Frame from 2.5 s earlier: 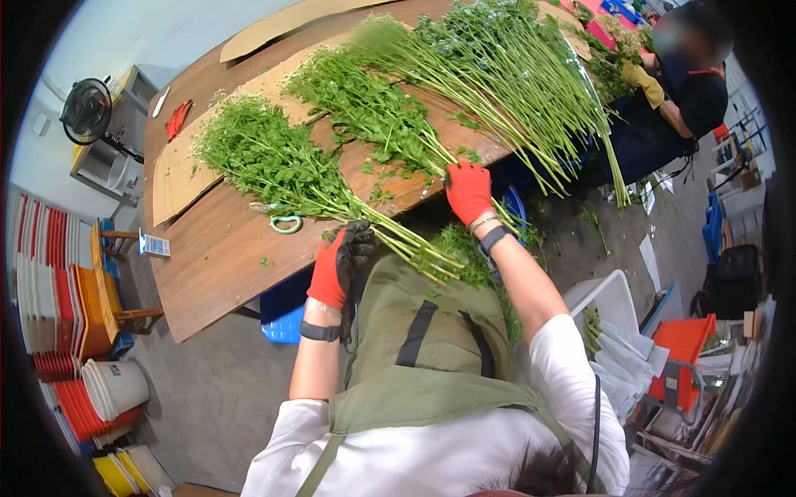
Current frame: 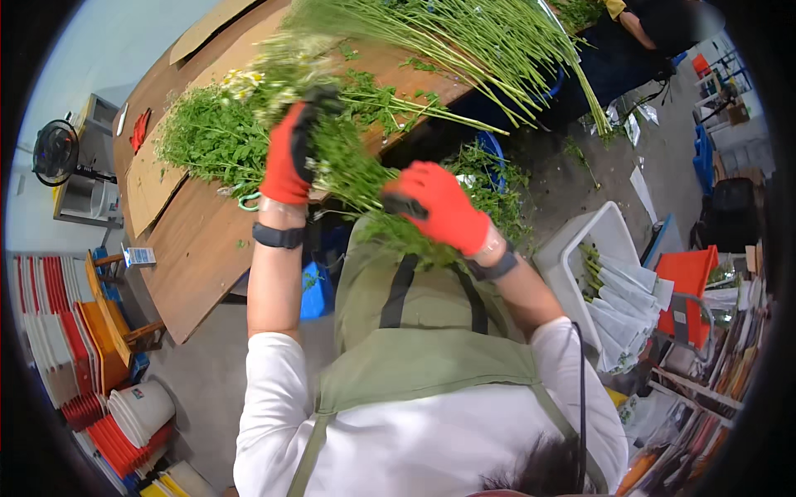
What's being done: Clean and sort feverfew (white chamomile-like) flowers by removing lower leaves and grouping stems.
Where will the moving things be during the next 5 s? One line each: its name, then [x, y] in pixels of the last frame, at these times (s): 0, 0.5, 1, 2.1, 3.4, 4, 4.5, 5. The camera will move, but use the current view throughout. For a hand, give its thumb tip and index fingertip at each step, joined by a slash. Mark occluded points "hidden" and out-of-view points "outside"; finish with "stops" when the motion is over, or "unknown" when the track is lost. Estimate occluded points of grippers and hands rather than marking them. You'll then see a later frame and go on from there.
bunch of feverfew flowers: [333, 149] [337, 159] [327, 165] [370, 136] [349, 148] [359, 154] [351, 157] [341, 154]
left hand: [319, 117]/[332, 94] [295, 119]/[317, 104] [293, 126]/[308, 114] [362, 148]/[361, 107] [339, 157]/[320, 120] [350, 158]/[338, 122] [346, 162]/[320, 125] [336, 153]/[313, 120]
right hand: [400, 213]/[389, 190] [392, 190]/[385, 142] [457, 232]/[452, 209] [432, 210]/[425, 172] [422, 201]/[428, 142] [439, 174]/[438, 151] [443, 203]/[434, 178] [468, 200]/[462, 174]

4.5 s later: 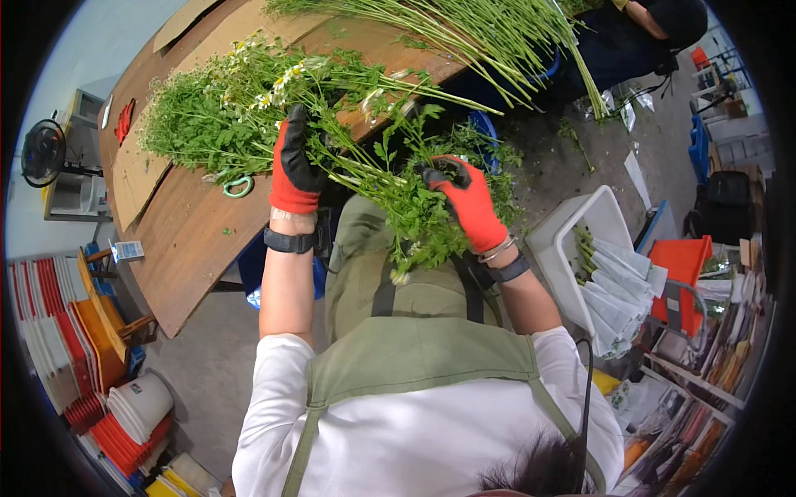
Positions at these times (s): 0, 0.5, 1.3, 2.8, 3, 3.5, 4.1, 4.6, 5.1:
bunch of feverfew flowers: [336, 139] [325, 136] [352, 130] [283, 76] [326, 51] [341, 77] [381, 96] [377, 112] [378, 119]
left hand: [330, 145]/[302, 107] [319, 135]/[295, 102] [357, 113]/[364, 87] [230, 78]/[236, 57] [285, 93]/[287, 78] [352, 112]/[357, 114] [350, 128]/[308, 107] [302, 107]/[285, 105] [395, 159]/[399, 147]
right hand: [434, 187]/[424, 160] [460, 183]/[454, 156] [413, 202]/[411, 158] [400, 173]/[392, 153] [431, 162]/[424, 151] [459, 184]/[449, 184] [485, 206]/[477, 216] [488, 223]/[479, 236] [486, 218]/[480, 202]

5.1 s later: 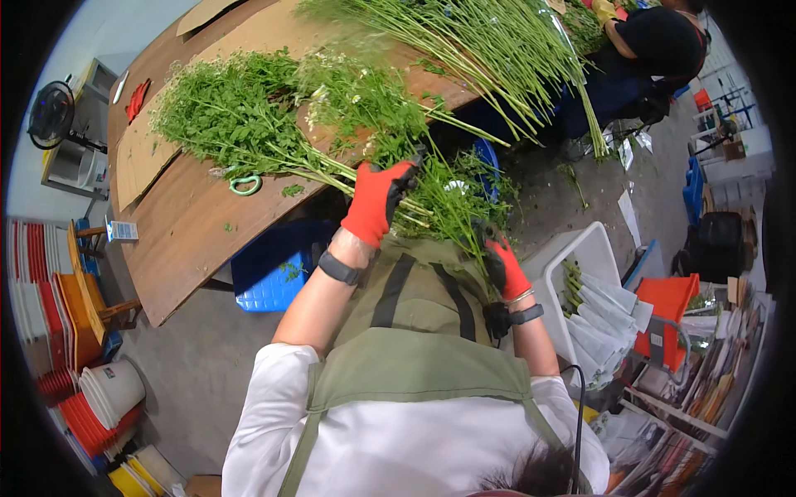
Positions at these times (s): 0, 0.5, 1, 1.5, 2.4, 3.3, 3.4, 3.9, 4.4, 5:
bunch of feverfew flowers: [396, 137] [403, 144] [417, 148] [406, 154] [417, 161] [403, 160] [403, 160] [430, 164] [396, 154] [394, 162]
left hand: [408, 176]/[413, 165] [443, 198]/[438, 183] [447, 198]/[440, 189] [438, 194]/[433, 180] [442, 223]/[445, 213] [428, 214]/[439, 206] [426, 220]/[438, 209] [437, 230]/[453, 216] [430, 224]/[438, 205] [429, 235]/[444, 213]
right hand: [486, 242]/[481, 226] [447, 177]/[444, 146] [471, 139]/[472, 114] [442, 187]/[434, 141] [461, 183]/[453, 153] [494, 180]/[495, 138] [466, 199]/[466, 146] [491, 143]/[494, 121] [449, 180]/[446, 155] [433, 199]/[418, 145]

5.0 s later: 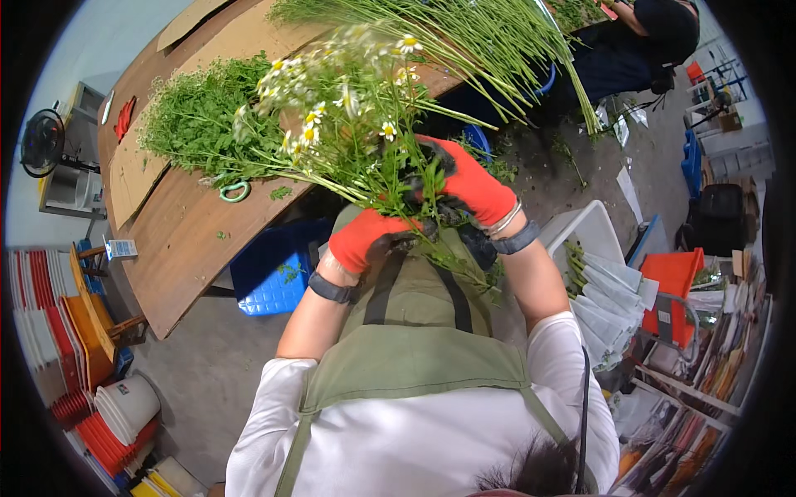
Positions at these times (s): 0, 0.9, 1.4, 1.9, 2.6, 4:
bunch of feverfew flowers: [373, 155] [358, 159] [351, 156] [407, 174] [459, 225] [434, 226]
left hand: [416, 227]/[429, 204] [411, 224]/[424, 217] [394, 211]/[409, 186] [418, 225]/[430, 207] [445, 242]/[447, 218] [445, 233]/[450, 208]
right hand: [415, 190]/[396, 136] [420, 183]/[412, 151] [445, 215]/[440, 156] [460, 225]/[457, 202] [458, 238]/[458, 214] [443, 262]/[443, 232]

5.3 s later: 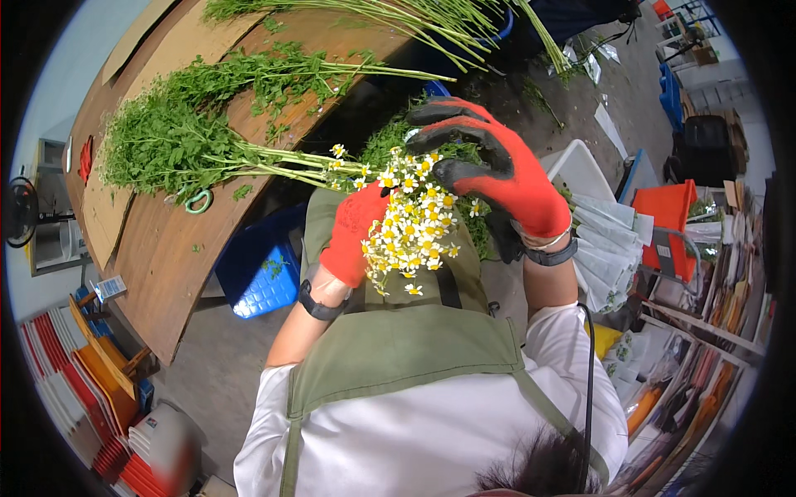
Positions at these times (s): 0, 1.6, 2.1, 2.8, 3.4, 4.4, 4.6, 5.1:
bunch of feverfew flowers: [417, 217] [408, 223] [409, 225] [414, 213] [435, 209] [359, 232] [358, 240] [363, 256]
left hand: [396, 217]/[405, 194] [400, 213]/[405, 197] [405, 217]/[411, 199] [389, 214]/[396, 191] [412, 214]/[419, 184] [343, 213]/[372, 210] [355, 224]/[364, 208] [391, 217]/[394, 188]
right hand: [453, 190]/[430, 136] [460, 225]/[430, 194] [443, 219]/[436, 187] [477, 160]/[472, 101] [430, 200]/[424, 173] [436, 181]/[429, 155] [434, 189]/[429, 148] [415, 218]/[399, 182]

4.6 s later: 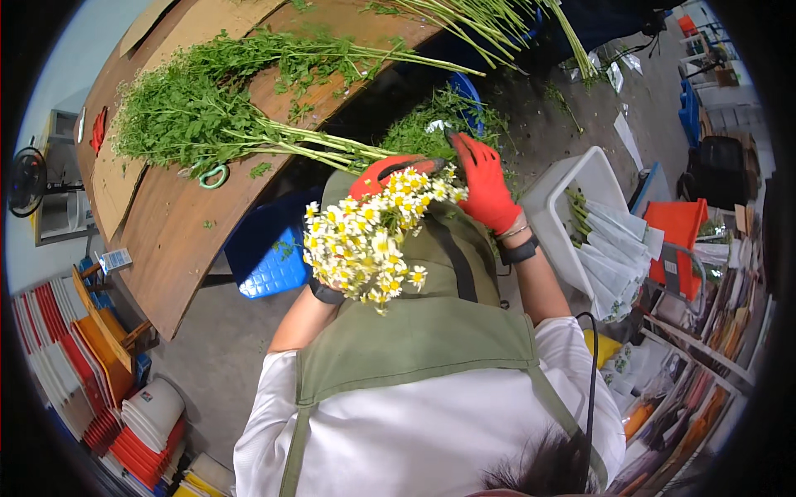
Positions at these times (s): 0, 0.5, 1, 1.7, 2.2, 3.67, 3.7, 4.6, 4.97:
bunch of feverfew flowers: [379, 226] [385, 243] [395, 248] [401, 253] [406, 257] [327, 184] [324, 179] [237, 144] [223, 145]
left hand: [377, 210]/[390, 194] [416, 205]/[422, 176] [419, 213]/[425, 181] [418, 218]/[430, 182] [430, 223]/[435, 181] [342, 187]/[358, 161] [335, 181]/[345, 159] [204, 144]/[217, 115] [183, 148]/[187, 120]
right hand: [458, 182]/[457, 139] [446, 207]/[435, 169] [443, 196]/[434, 166] [433, 211]/[412, 190] [431, 228]/[407, 201] [429, 202]/[415, 146] [429, 201]/[416, 148] [450, 187]/[444, 150] [457, 190]/[455, 152]

